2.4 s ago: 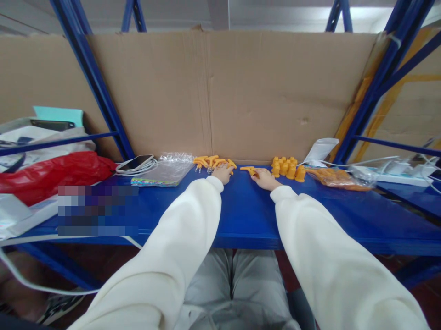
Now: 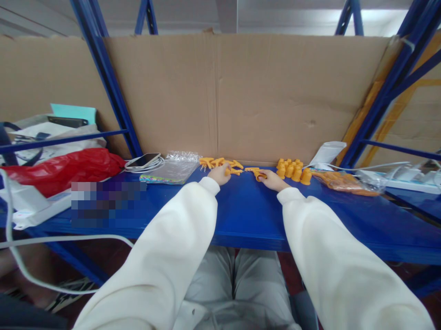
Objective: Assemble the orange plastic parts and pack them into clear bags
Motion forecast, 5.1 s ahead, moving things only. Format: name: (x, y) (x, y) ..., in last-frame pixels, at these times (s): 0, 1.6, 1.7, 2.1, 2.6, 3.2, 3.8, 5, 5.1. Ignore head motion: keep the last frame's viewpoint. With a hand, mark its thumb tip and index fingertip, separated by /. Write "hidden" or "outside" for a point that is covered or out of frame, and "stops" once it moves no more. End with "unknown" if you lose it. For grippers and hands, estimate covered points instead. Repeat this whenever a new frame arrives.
orange plastic corkscrew sleeve: (281, 171) (279, 172) (278, 171) (266, 167) (261, 168) (255, 168) (252, 166) stops
left hand: (229, 175)/(231, 170) (230, 176)/(231, 171) (230, 176)/(230, 171) (231, 175)/(231, 169) (232, 175)/(233, 169) (234, 174)/(235, 169) (233, 174)/(233, 167) (233, 169)/(235, 160) (233, 168)/(234, 160)
right hand: (259, 176)/(255, 172) (274, 177)/(275, 174) (273, 176)/(274, 172) (267, 171)/(263, 164) (262, 171)/(258, 165) (257, 171)/(250, 161) (256, 170)/(250, 159) (254, 163)/(254, 160) (253, 164)/(254, 159)

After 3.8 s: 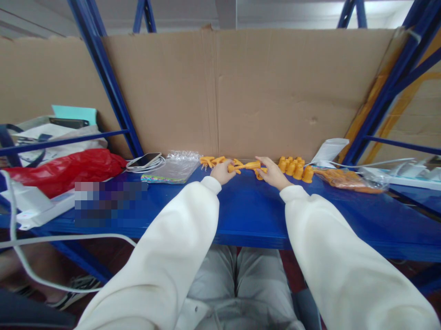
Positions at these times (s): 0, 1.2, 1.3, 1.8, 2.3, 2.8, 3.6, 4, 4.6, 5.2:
right hand: (257, 168)/(251, 157) (255, 161)/(255, 159) (254, 163)/(255, 157) (255, 158)/(258, 165) (252, 161)/(255, 161) (253, 161)/(255, 158) (254, 159)/(257, 167) (252, 161)/(255, 164) (253, 158)/(257, 168) (255, 157)/(258, 168)

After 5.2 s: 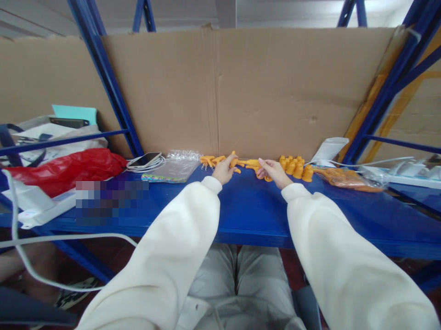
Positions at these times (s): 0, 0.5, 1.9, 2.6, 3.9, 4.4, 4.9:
orange corkscrew T-handle: (237, 162) (247, 161) (250, 165) stops
orange plastic corkscrew sleeve: (254, 163) (262, 160) (253, 173) stops
orange corkscrew T-handle: hidden hidden (233, 169) (233, 174) (230, 176) (234, 178) (233, 170)
left hand: (234, 168)/(238, 158) (235, 173)/(237, 153) (230, 175)/(232, 170) (233, 178)/(236, 179) (226, 178)/(232, 175) (230, 181)/(233, 178) (230, 176)/(232, 168)
right hand: (255, 156)/(258, 167) (255, 161)/(261, 156) (280, 163)/(276, 159) (284, 171)/(289, 159) (274, 176)/(274, 169) (273, 176)/(273, 177) (273, 168)/(274, 163)

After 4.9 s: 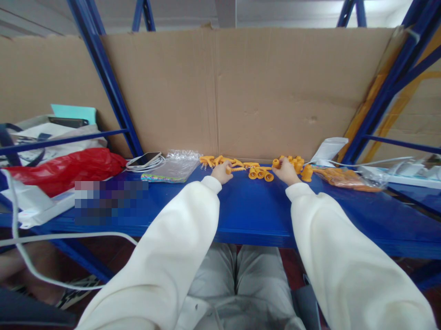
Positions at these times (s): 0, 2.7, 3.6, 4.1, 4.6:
orange plastic corkscrew sleeve: (276, 164) (254, 164) stops
right hand: (273, 168)/(274, 162) (255, 168)/(254, 159) (252, 166)/(256, 162) (257, 157)/(261, 170) (255, 160)/(259, 170)

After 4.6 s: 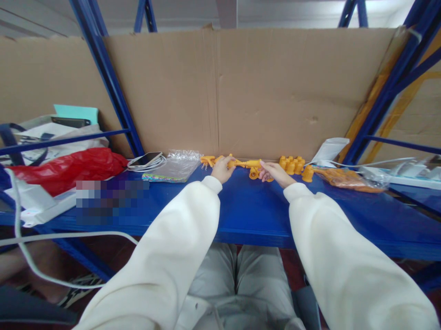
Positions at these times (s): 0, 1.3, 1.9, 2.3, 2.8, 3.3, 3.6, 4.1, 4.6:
orange corkscrew T-handle: (235, 163) (235, 163) (235, 163) (236, 163) (236, 163) (237, 163) (238, 164) (244, 167) (244, 164)
left hand: (233, 166)/(235, 161) (234, 166)/(235, 161) (234, 166)/(236, 161) (234, 166)/(237, 161) (235, 166)/(237, 161) (234, 165)/(237, 159) (236, 168)/(239, 162) (244, 171)/(247, 166) (243, 167)/(246, 163)
right hand: (256, 160)/(260, 170) (256, 158)/(260, 169) (254, 163)/(256, 159) (255, 159)/(260, 166) (254, 162)/(260, 165) (257, 157)/(263, 167) (256, 160)/(259, 160) (266, 156)/(266, 164) (266, 154)/(266, 166)

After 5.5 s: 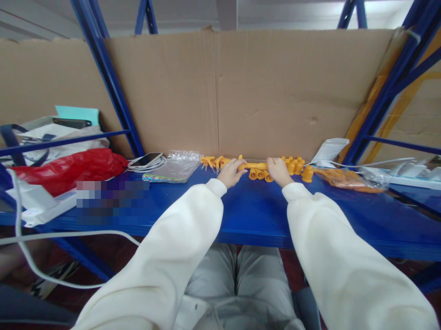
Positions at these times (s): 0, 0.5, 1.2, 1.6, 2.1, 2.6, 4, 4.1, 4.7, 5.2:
orange corkscrew T-handle: (243, 166) (243, 167) (243, 167) (244, 166) (243, 165) (234, 161) (250, 164) stops
orange plastic corkscrew sleeve: (261, 167) (260, 166) (261, 166) (261, 166) (260, 166) (250, 164) (247, 172) stops
left hand: (245, 170)/(247, 165) (243, 170)/(245, 165) (246, 171)/(246, 167) (245, 170)/(246, 165) (243, 168)/(245, 164) (232, 165)/(235, 153) (238, 177)/(243, 174) (238, 177)/(244, 172) (247, 179)/(252, 172) (243, 176)/(247, 165)
right hand: (267, 158)/(264, 168) (263, 154)/(267, 168) (268, 159)/(264, 166) (269, 159)/(264, 167) (265, 158)/(265, 168) (248, 168)/(250, 163) (265, 173)/(257, 171) stops

